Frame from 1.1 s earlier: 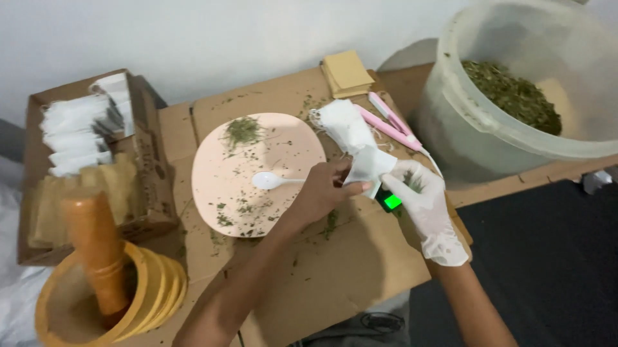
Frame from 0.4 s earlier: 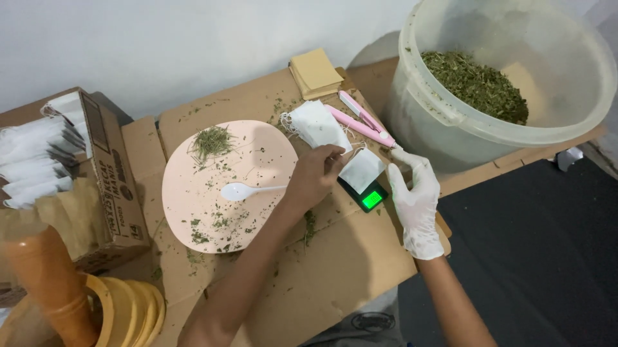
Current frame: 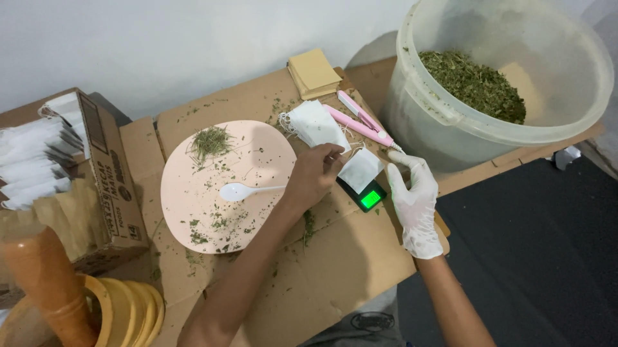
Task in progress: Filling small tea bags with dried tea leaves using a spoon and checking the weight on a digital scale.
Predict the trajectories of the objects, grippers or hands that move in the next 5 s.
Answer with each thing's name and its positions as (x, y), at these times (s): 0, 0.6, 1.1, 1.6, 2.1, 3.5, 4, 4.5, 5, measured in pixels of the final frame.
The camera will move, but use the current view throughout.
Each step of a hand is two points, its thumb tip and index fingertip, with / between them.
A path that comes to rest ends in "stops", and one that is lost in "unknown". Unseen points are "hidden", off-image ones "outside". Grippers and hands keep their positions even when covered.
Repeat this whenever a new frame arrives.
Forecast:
filled white tea bag: (360, 170) (360, 170) (290, 167) (177, 61) outside (31, 181) (34, 183) outside outside
left hand: (344, 158)/(344, 151) (341, 158)/(337, 147) (276, 164)/(277, 161) (174, 54)/(156, 43) outside (4, 196)/(8, 184) (7, 191)/(18, 180) outside (184, 317)/(189, 298)
right hand: (390, 166)/(391, 154) (380, 169)/(390, 148) (304, 160)/(299, 128) (178, 103)/(178, 97) outside (41, 189)/(31, 197) (35, 162)/(15, 176) (57, 209)/(38, 206) (260, 252)/(249, 238)

